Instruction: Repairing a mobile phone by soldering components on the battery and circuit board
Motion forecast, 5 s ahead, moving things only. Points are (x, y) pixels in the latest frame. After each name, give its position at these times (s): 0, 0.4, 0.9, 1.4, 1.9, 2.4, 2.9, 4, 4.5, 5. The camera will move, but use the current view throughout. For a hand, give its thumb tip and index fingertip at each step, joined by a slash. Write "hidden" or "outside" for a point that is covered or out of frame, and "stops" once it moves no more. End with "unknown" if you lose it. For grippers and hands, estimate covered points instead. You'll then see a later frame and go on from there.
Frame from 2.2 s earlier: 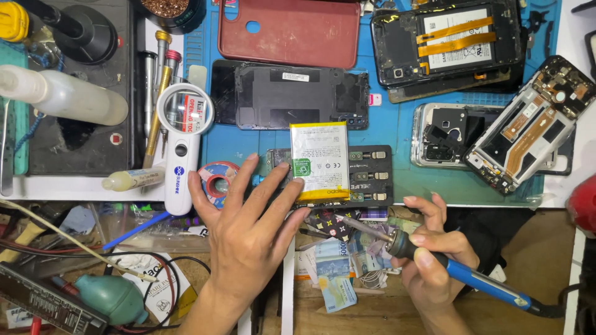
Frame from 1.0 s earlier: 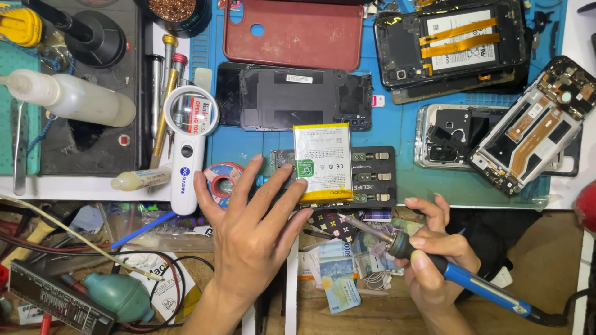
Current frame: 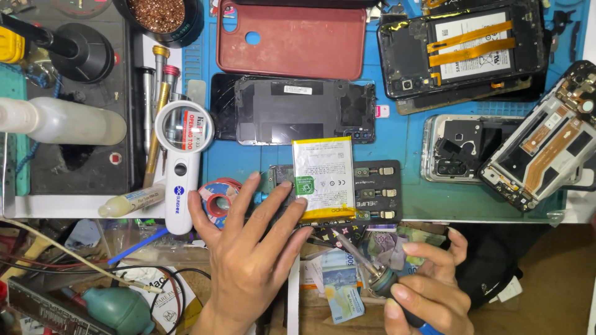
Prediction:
blue-handled soldering iron: (412, 315) (408, 316) (405, 313) (404, 314) (405, 314) (406, 314) (406, 314) (432, 334) outside (454, 320)
left hand: (308, 227)/(303, 205) (309, 226)/(304, 205) (308, 227)/(303, 206) (308, 227)/(303, 206) (308, 226)/(303, 205) (308, 226)/(303, 205) (308, 226)/(303, 205) (313, 235)/(302, 209) (301, 241)/(293, 222) (311, 234)/(307, 211)
right hand: (395, 299)/(399, 294) (391, 299)/(396, 297) (389, 298)/(393, 293) (389, 298)/(393, 292) (388, 298)/(393, 293) (390, 299)/(394, 293) (389, 297)/(394, 291) (412, 310)/(415, 306) (409, 318)/(413, 321) (425, 292)/(420, 283)

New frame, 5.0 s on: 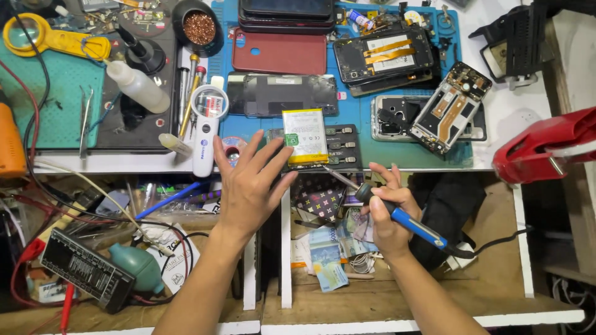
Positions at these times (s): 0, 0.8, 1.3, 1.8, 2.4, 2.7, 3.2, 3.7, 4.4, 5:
blue-handled soldering iron: (395, 213) (391, 205) stops

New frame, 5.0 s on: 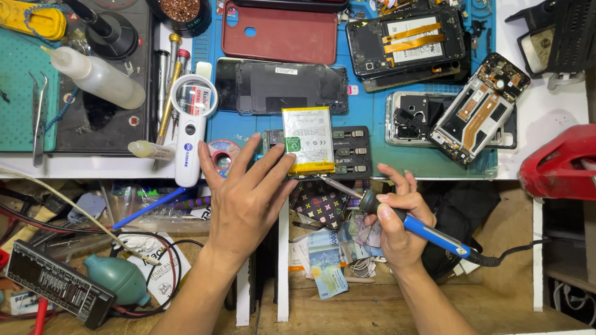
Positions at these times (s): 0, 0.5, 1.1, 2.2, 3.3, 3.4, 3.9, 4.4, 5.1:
blue-handled soldering iron: (407, 222) (412, 224) (407, 223) (419, 224) (384, 255) (382, 254) (371, 241) (370, 255) (406, 276)
left hand: (296, 179)/(295, 159) (295, 179)/(294, 159) (294, 179)/(293, 159) (297, 183)/(290, 160) (293, 183)/(294, 162) (292, 182)/(294, 165) (298, 182)/(292, 154) (299, 186)/(292, 156) outside
right hand: (381, 206)/(379, 203) (385, 208)/(382, 208) (382, 206)/(384, 205) (395, 210)/(394, 208) (364, 237)/(365, 233) (362, 239)/(364, 232) (363, 236)/(366, 233) (365, 254)/(368, 251) (386, 257)/(393, 253)

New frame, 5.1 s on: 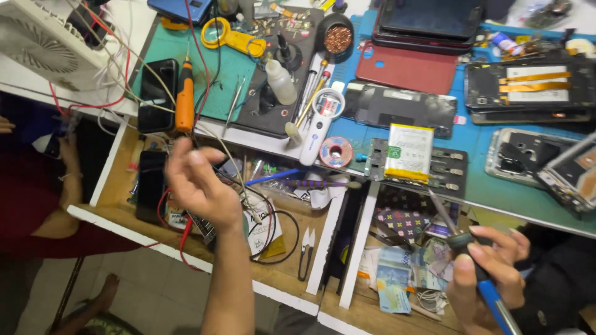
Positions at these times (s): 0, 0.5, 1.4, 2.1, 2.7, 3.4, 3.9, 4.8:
blue-handled soldering iron: (481, 277) (494, 296) (472, 283) (437, 275) (437, 261) (435, 256) stops
left hand: (193, 157)/(184, 142) (352, 166)/(352, 142) (354, 143)/(349, 145) (391, 191)/(388, 188) (407, 179)/(402, 181) (407, 180)/(406, 181) stops
right hand: (464, 256)/(472, 255) (475, 270)/(479, 266) (451, 249)/(455, 251) (429, 249)/(428, 245) (427, 246)/(430, 239) stops

